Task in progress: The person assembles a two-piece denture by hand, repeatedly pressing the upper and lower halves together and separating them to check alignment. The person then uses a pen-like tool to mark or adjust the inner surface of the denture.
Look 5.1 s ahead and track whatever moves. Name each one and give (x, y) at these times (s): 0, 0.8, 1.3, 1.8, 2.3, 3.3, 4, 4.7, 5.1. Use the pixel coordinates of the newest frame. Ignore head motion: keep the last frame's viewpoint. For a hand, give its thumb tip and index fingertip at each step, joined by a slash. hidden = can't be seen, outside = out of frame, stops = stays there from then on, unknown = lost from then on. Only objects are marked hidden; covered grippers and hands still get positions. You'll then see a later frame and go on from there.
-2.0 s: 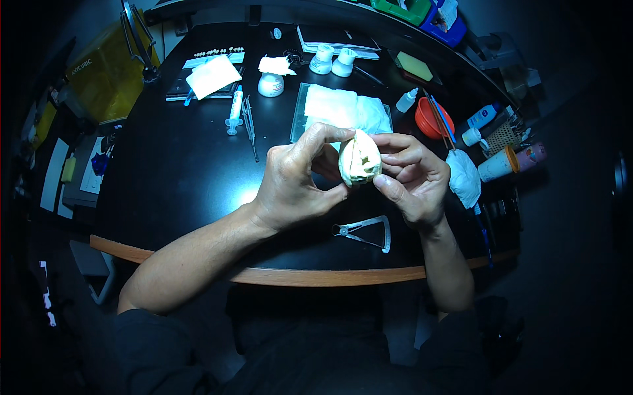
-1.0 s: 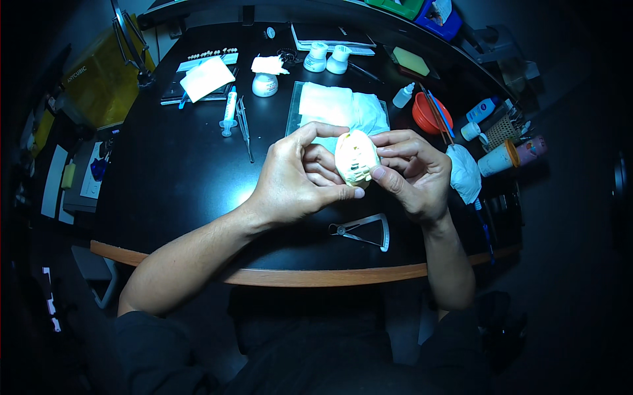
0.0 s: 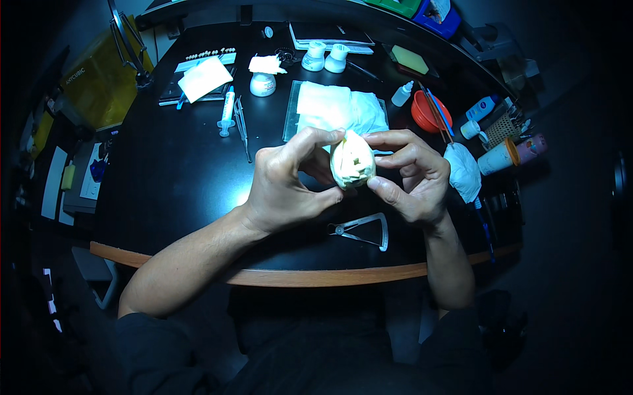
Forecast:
lower dental plaster cast: (341, 163) (341, 161) (348, 171) (341, 183) (340, 179) hidden (335, 149) (338, 154) (338, 153)
upper dental plaster cast: (363, 158) (363, 150) (352, 149) (349, 162) (353, 158) (362, 145) stops
left hand: (346, 187)/(346, 139) (354, 187)/(328, 145) (325, 173)/(346, 135) (334, 171)/(347, 146) (335, 161)/(339, 119) unknown
right hand: (372, 186)/(378, 165) (352, 180)/(360, 134) (355, 181)/(354, 137) (361, 185)/(346, 156) (359, 189)/(348, 161) (362, 171)/(368, 148) (364, 174)/(372, 154) (360, 183)/(365, 160) (363, 179)/(371, 154)

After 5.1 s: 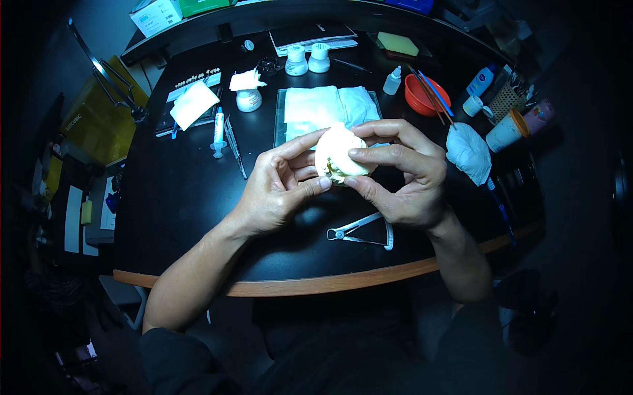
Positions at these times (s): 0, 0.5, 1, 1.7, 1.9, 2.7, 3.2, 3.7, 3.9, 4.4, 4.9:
lower dental plaster cast: (325, 158) (323, 153) (326, 152) (335, 158) (336, 158) (336, 168) stops
left hand: (332, 183)/(331, 132) (332, 175)/(321, 127) (334, 176)/(321, 130) (333, 167)/(329, 138) (333, 166)/(331, 136) (325, 158)/(334, 143) (328, 173)/(340, 148) (327, 173)/(339, 147) (328, 175)/(339, 146) (330, 182)/(336, 143) (337, 193)/(339, 140)
right hand: (353, 182)/(353, 156) (354, 175)/(355, 147) (359, 165)/(356, 141) (365, 169)/(358, 125) (364, 173)/(354, 124) (355, 185)/(350, 133) (355, 179)/(351, 129) (356, 188)/(351, 131) (357, 189)/(351, 131) (357, 190)/(351, 135) (357, 194)/(350, 139)

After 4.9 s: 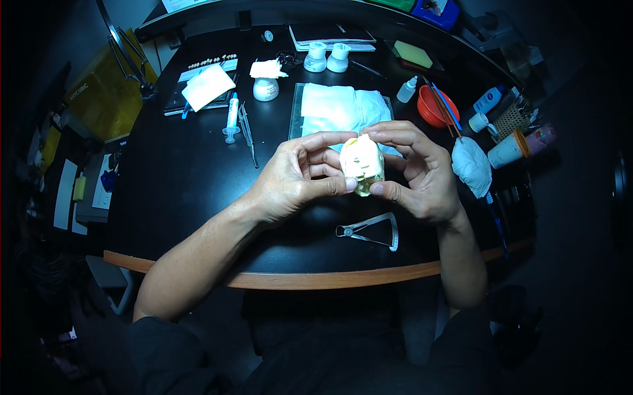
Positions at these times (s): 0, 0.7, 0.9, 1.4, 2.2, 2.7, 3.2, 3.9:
upper dental plaster cast: (371, 160) (370, 151) (372, 147) (368, 150) (368, 153) (370, 154) (372, 159) (368, 153)
left hand: (353, 189)/(356, 139) (355, 188)/(348, 126) (355, 188)/(350, 124) (353, 188)/(352, 124) (354, 189)/(351, 125) (356, 191)/(353, 128) (354, 196)/(354, 138) (343, 169)/(354, 144)
right hand: (372, 192)/(372, 138) (376, 176)/(373, 143) (378, 174)/(375, 141) (374, 179)/(373, 145) stops

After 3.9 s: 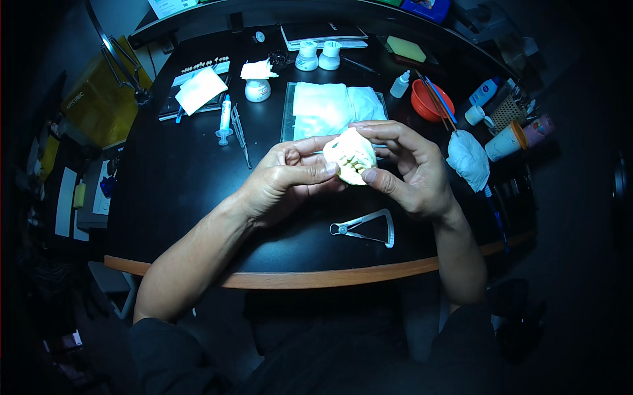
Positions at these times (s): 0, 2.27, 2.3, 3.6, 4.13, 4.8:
lower dental plaster cast: (339, 165) (335, 153) (334, 153) (330, 167) (331, 185) (335, 190)
upper dental plaster cast: (359, 150) (355, 164) (354, 163) (352, 172) (344, 166) (332, 168)
left hand: (334, 167)/(346, 141) (342, 192)/(353, 127) (342, 191)/(352, 126) (352, 199)/(357, 147) (334, 152)/(351, 164) (304, 144)/(345, 177)
right hand: (364, 180)/(358, 134) (367, 184)/(355, 171) (367, 183)/(355, 171) (356, 203)/(356, 158) (347, 202)/(341, 145) (350, 199)/(338, 154)

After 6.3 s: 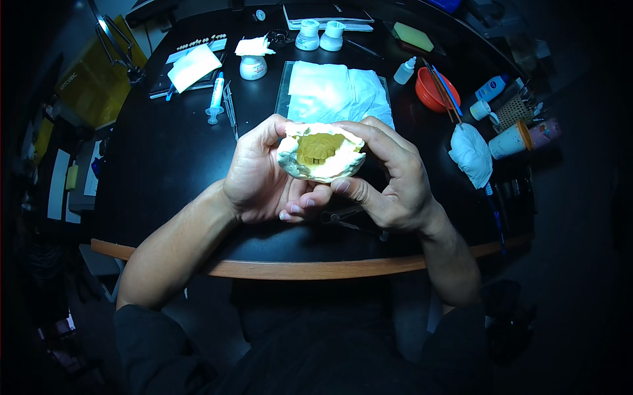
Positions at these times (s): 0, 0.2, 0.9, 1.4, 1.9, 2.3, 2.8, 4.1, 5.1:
lower dental plaster cast: (320, 170) (321, 170) (309, 131) (314, 131) (320, 124) (321, 132) (319, 138) (321, 141) (334, 133)
upper dental plaster cast: (322, 133) (323, 133) (333, 139) (335, 134) (342, 131) (346, 137) (345, 142) (347, 146) (358, 138)
left hand: (289, 117)/(343, 165) (289, 117)/(344, 164) (326, 139)/(337, 130) (341, 160)/(328, 112) (340, 157)/(335, 103) (340, 159)/(343, 108) (337, 163)/(344, 108) (330, 165)/(347, 106) (342, 173)/(347, 104)

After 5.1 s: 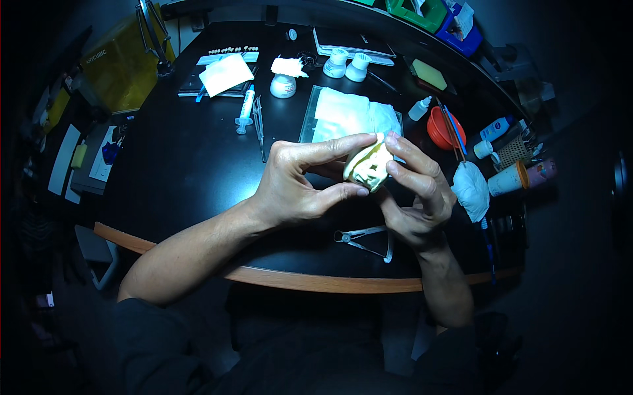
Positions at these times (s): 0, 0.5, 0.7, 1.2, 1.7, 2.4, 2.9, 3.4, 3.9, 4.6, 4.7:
lower dental plaster cast: (357, 161) (359, 160) (359, 160) (352, 163) (345, 170) (342, 190) (337, 192) (339, 191) (337, 194) (328, 196) (331, 164)
upper dental plaster cast: (377, 168) (380, 168) (381, 167) (371, 171) (367, 180) (365, 177) (343, 173) (342, 166) (342, 163) (347, 175) (349, 176)
left hand: (359, 197)/(372, 137) (359, 198)/(376, 137) (358, 197)/(375, 136) (357, 191)/(368, 138) (348, 187)/(369, 153) (346, 162)/(363, 167) (332, 146)/(363, 173) (323, 141)/(362, 191) (323, 141)/(358, 195) (335, 148)/(355, 177) (350, 169)/(354, 164)
right hand: (377, 182)/(384, 164) (386, 182)/(389, 168) (384, 186)/(390, 164) (372, 197)/(379, 156) (356, 218)/(373, 157) (348, 213)/(369, 154) (360, 212)/(359, 154) (345, 208)/(357, 161) (344, 214)/(358, 163) (358, 194)/(362, 158) (370, 190)/(366, 155)

